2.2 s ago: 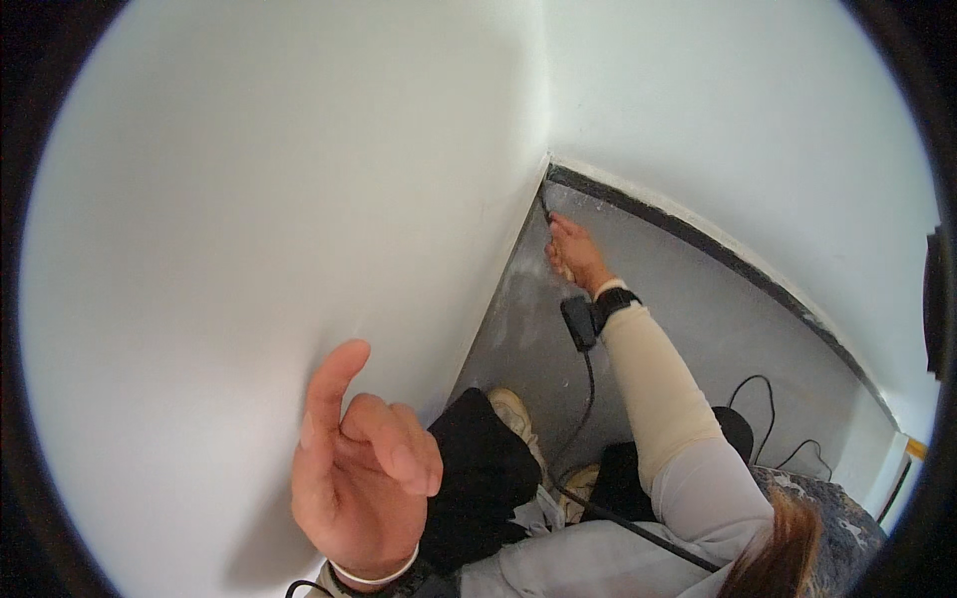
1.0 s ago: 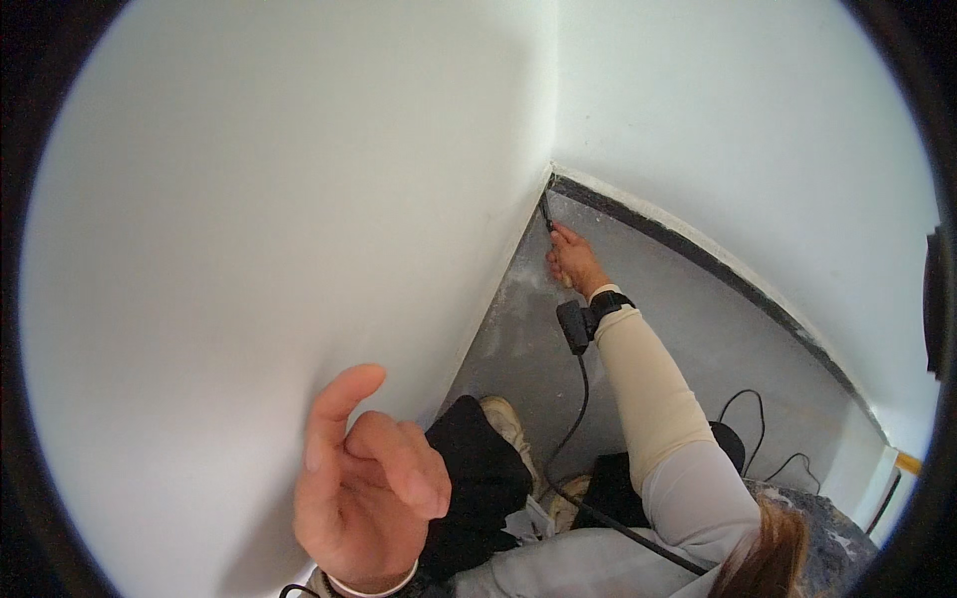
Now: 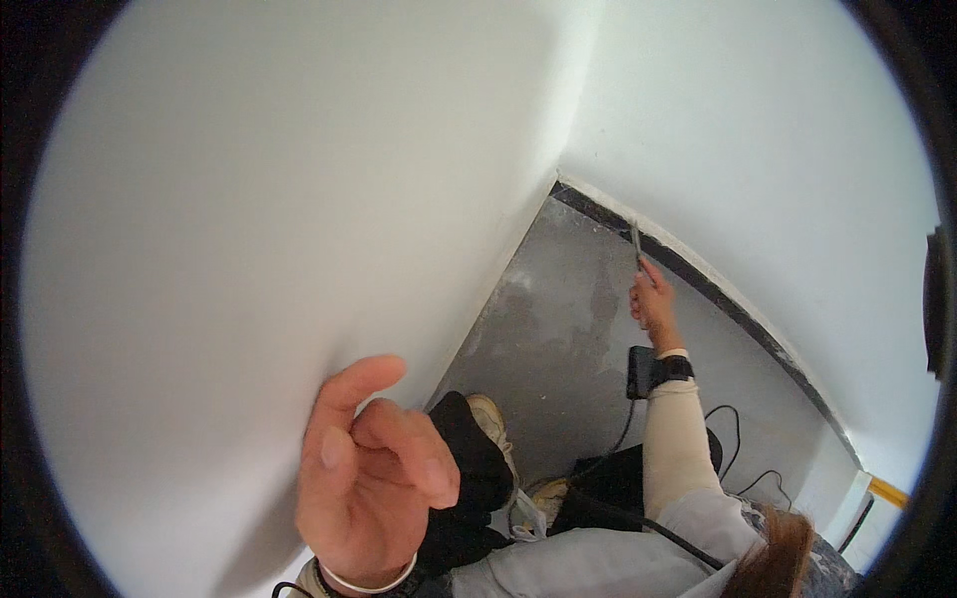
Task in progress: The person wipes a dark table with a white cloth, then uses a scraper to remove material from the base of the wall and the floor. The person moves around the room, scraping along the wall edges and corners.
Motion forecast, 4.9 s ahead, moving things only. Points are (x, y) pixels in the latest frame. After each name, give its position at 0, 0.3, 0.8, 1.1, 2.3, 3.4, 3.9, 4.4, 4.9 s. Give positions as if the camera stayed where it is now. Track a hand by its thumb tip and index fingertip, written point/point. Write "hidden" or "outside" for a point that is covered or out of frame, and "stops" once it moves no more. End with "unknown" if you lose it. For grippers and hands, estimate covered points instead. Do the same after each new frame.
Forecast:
metal scraper: (639, 257) (674, 274) (676, 268) (653, 253) (614, 229) (571, 206) (598, 219) (579, 214) (623, 228)
left hand: (317, 427)/(381, 341) (314, 436)/(383, 351) (304, 412)/(378, 344) (337, 376)/(414, 316) (328, 412)/(413, 341) (330, 416)/(414, 337) (308, 426)/(384, 342) (317, 430)/(405, 344) (331, 429)/(411, 339)
right hand: (630, 277)/(632, 260) (686, 290)/(682, 277) (681, 282)/(676, 270) (659, 266)/(655, 255) (622, 245)/(620, 234) (580, 219)/(580, 208) (598, 232)/(595, 223) (584, 227)/(581, 215) (616, 238)/(610, 230)

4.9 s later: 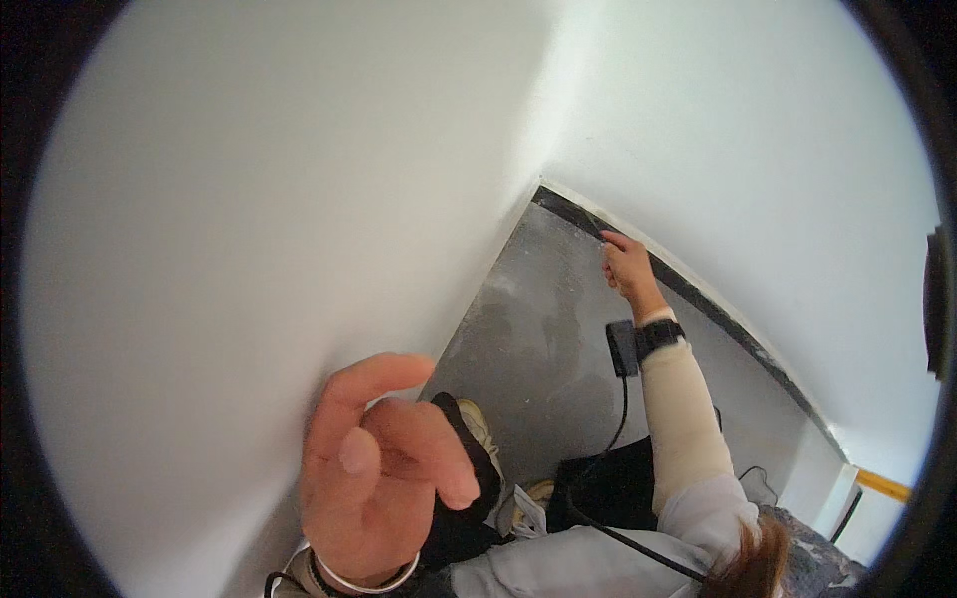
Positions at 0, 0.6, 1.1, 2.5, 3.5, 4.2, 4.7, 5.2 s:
metal scraper: (603, 235) (548, 215) (702, 309) (700, 315) (702, 311) (692, 301) (658, 276) (673, 276)
left hand: (334, 434)/(410, 342) (328, 428)/(386, 330) (327, 402)/(371, 319) (433, 412)/(465, 330) (418, 436)/(463, 356) (410, 426)/(457, 343) (418, 411)/(464, 344) (390, 408)/(448, 336)
right hand: (595, 245)/(589, 237) (560, 225)/(556, 216) (706, 326)/(702, 313) (707, 333)/(705, 321) (707, 323)/(702, 313) (693, 311)/(687, 300) (663, 289)/(658, 278) (669, 297)/(663, 275)

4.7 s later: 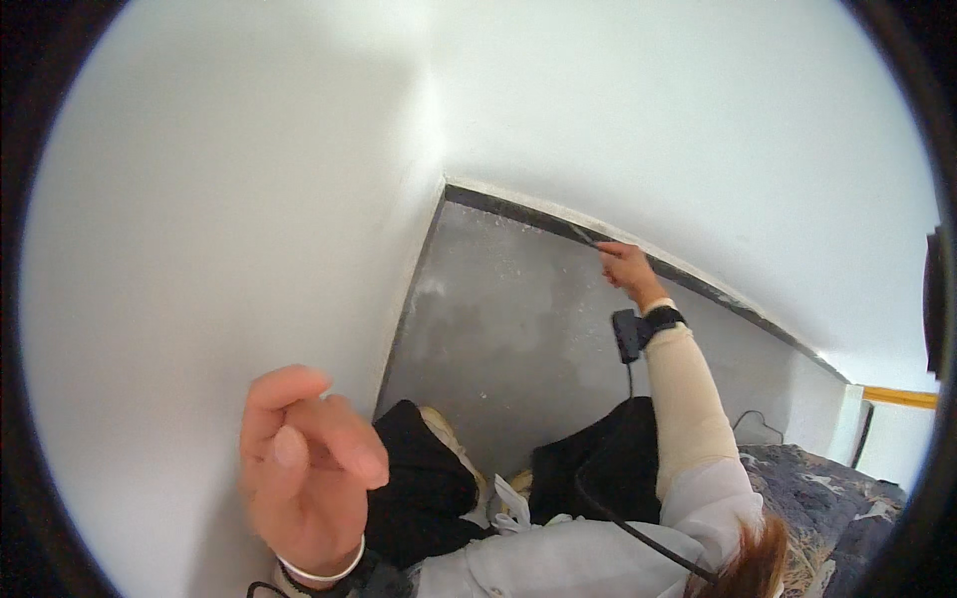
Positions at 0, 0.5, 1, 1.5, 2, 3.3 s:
metal scraper: (594, 244) (606, 241) (654, 275) (666, 269) (675, 287) (675, 293)
left hand: (266, 425)/(309, 362) (249, 425)/(289, 357) (592, 165)/(590, 106) unknown
right hand: (600, 256)/(594, 246) (604, 263)/(596, 242) (649, 270)/(649, 267) (661, 273)/(667, 269) (673, 291)/(673, 282) (678, 301)/(683, 294)

